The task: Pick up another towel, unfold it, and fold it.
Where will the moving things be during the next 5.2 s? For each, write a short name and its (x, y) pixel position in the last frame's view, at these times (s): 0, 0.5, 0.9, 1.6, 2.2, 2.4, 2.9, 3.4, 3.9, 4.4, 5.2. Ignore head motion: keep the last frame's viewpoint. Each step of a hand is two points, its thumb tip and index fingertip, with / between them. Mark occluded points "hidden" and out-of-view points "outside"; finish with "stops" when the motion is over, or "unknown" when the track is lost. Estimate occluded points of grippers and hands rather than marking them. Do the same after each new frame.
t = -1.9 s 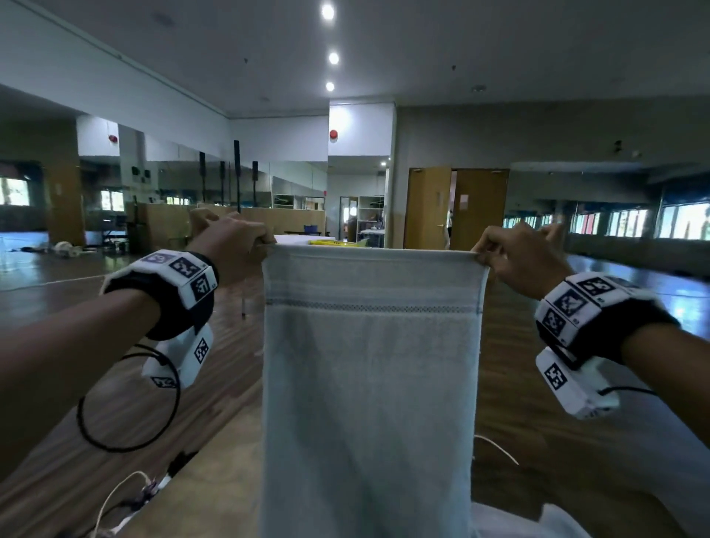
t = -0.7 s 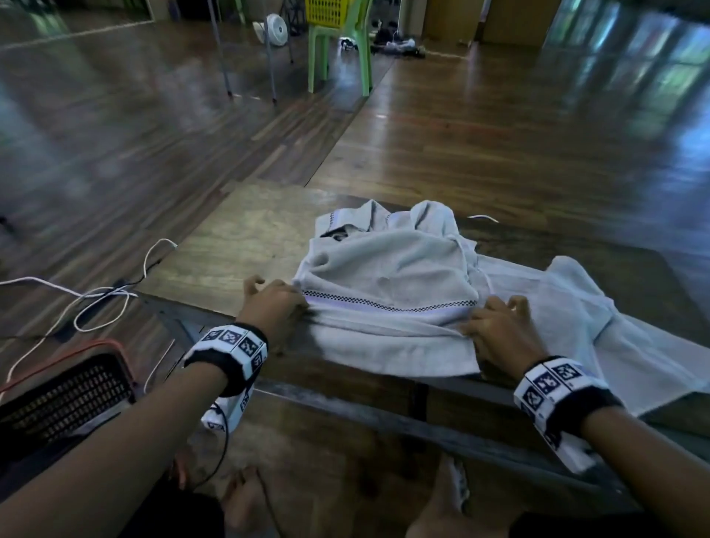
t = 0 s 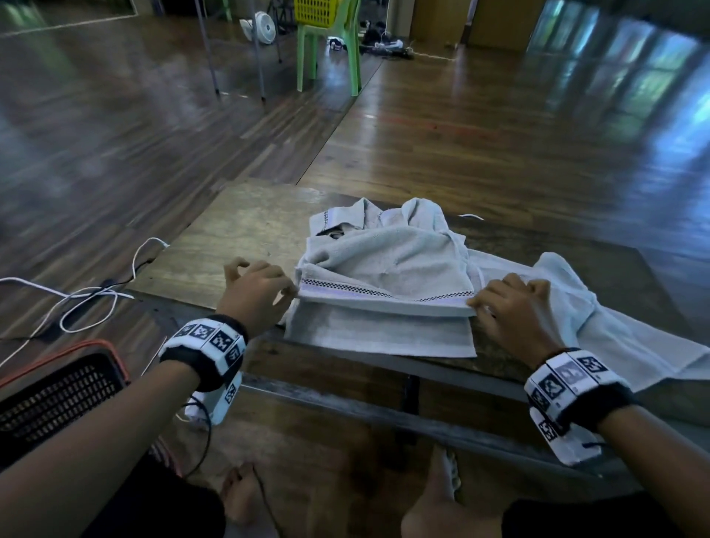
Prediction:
white towel with checkered stripe: (386, 275) (385, 286) (386, 285) (383, 290) (400, 237) (410, 245) (410, 276) (400, 298) (398, 300) stops
left hand: (290, 291)/(287, 300) (293, 328)/(299, 325) (292, 342)/(299, 320) (281, 322)/(283, 322) (283, 189)/(280, 183) (270, 127)/(271, 122) (285, 152)/(287, 149) (303, 289)/(304, 288) (303, 317)/(308, 316) (309, 287)/(306, 285) (300, 344)/(302, 327)
right hand: (481, 309)/(475, 306) (475, 351)/(465, 347) (472, 351)/(468, 340) (475, 365)/(472, 356) (574, 223)/(563, 214) (632, 172)/(618, 162) (565, 180)/(559, 174) (499, 313)/(494, 308) (482, 344)/(474, 341) (504, 311)/(500, 307) (486, 364)/(483, 347)

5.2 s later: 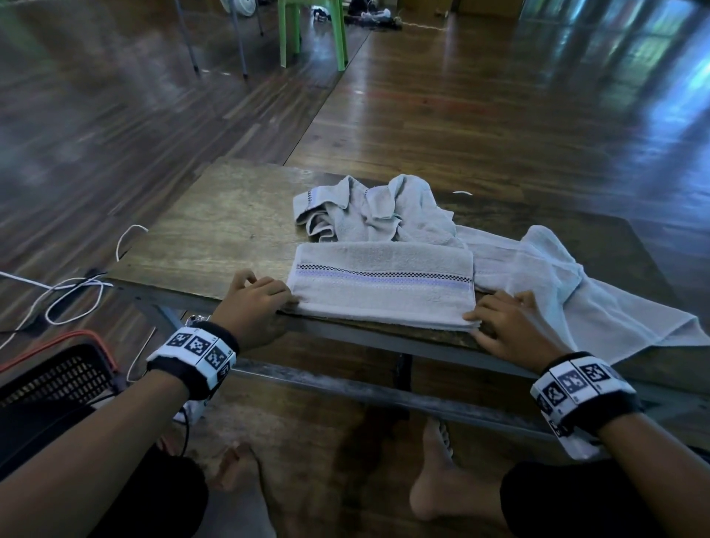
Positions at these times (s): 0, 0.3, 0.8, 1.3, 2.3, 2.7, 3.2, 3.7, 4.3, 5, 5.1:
white towel with checkered stripe: (383, 285) (384, 288) (386, 280) (377, 315) (352, 297) (345, 289) (344, 291) (369, 272) (346, 285) (321, 298) (321, 299)
left hand: (285, 328)/(287, 310) (277, 325)/(286, 308) (289, 277)/(283, 269) (286, 269)/(284, 268) (344, 293)/(329, 267) (397, 351)/(395, 345) (414, 366)/(416, 343) (425, 323)/(424, 306) (324, 295)/(319, 282) (270, 297)/(266, 300) (269, 295)/(266, 298)
right hand: (473, 340)/(470, 323) (470, 363)/(469, 337) (484, 287)/(480, 278) (468, 287)/(466, 291) (400, 314)/(393, 299) (442, 279)/(437, 278) (434, 282)/(438, 283) (460, 249)/(459, 246) (399, 232)/(390, 228) (309, 236)/(314, 243) (309, 237)/(315, 244)

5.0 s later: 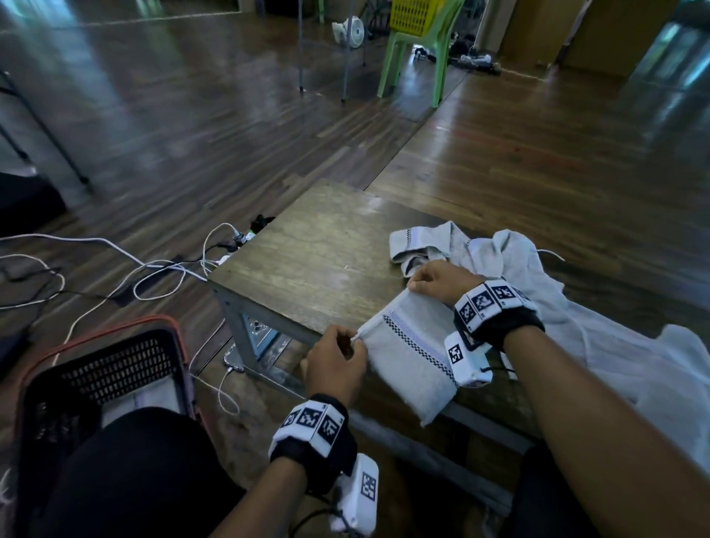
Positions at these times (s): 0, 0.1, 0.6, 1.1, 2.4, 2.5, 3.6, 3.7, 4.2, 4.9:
white towel with checkered stripe: (413, 353) (412, 354) (411, 351) (411, 356) (508, 377) (520, 396) (506, 400) stops
left hand: (362, 340)/(358, 343) (361, 337)/(359, 341) (368, 333)/(357, 330) (369, 339)/(359, 342) (475, 307)/(470, 305) (489, 318)/(480, 316) (493, 332)/(484, 327) (491, 330)/(483, 327) (498, 344)/(497, 343) (477, 359)/(467, 335)
right hand: (410, 282)/(411, 289) (409, 283)/(411, 290) (409, 290)/(419, 302) (408, 298)/(424, 300) (575, 344)/(573, 334) (583, 354)/(580, 350) (564, 365)/(567, 364) (563, 362)/(567, 363) (552, 369)/(545, 365) (553, 388)/(562, 366)

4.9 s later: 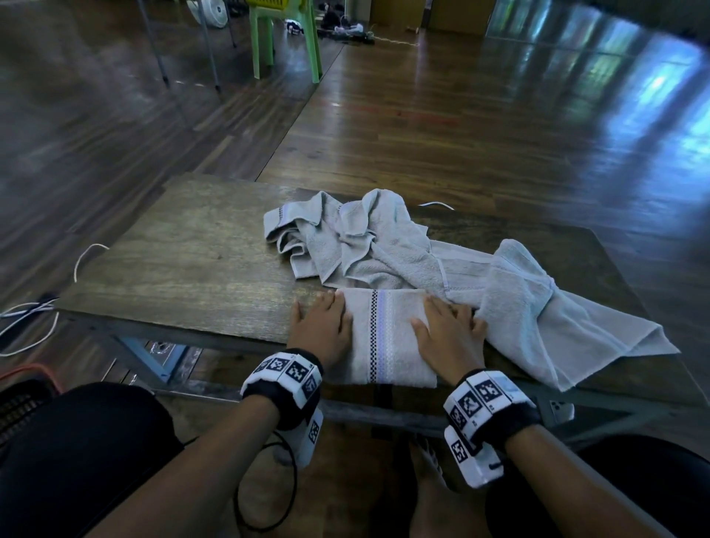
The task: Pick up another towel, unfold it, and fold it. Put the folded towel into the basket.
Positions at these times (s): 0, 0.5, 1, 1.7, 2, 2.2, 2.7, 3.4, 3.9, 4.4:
white towel with checkered stripe: (380, 336) (381, 340) (355, 366) outside outside outside outside (19, 476) (17, 479) (28, 475)
left hand: (350, 311)/(342, 293) (345, 325)/(333, 338) (310, 350)/(312, 355) outside outside outside outside outside outside (12, 486)/outside
right hand: (414, 317)/(424, 297) (411, 327)/(432, 337) (401, 361)/(397, 350) (101, 290)/(71, 282) outside outside outside (47, 438)/(50, 444) (31, 465)/(26, 441) (42, 469)/(42, 440)

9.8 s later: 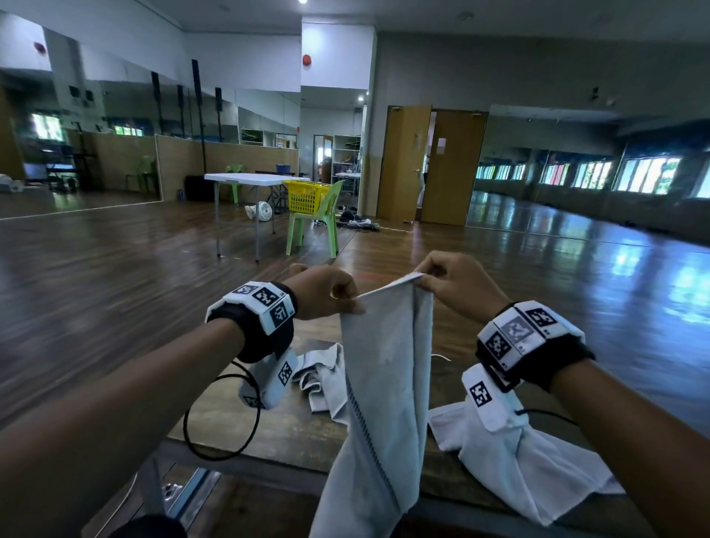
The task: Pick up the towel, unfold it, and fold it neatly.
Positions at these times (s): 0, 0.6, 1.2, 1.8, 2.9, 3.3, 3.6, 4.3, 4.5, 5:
white towel with checkered stripe: (386, 405) (407, 396) (382, 428) (386, 410) (401, 315) (389, 322) (386, 280) (385, 324) (379, 418) (373, 477)
left hand: (367, 310)/(354, 307) (367, 280)/(358, 284) (375, 332)/(368, 334) (363, 340)/(351, 348) (273, 105)/(268, 109) (297, 181)/(295, 185) (291, 103)/(291, 103) (289, 208)/(288, 207) (290, 333)/(292, 336) (293, 432)/(292, 436)
right hand: (409, 279)/(414, 284) (416, 310)/(418, 289) (390, 306)/(392, 308) (430, 269)/(430, 272) (576, 109)/(566, 109) (505, 191)/(496, 191) (519, 117)/(512, 113) (503, 219)/(494, 217) (472, 345)/(470, 351) (456, 447)/(455, 453)

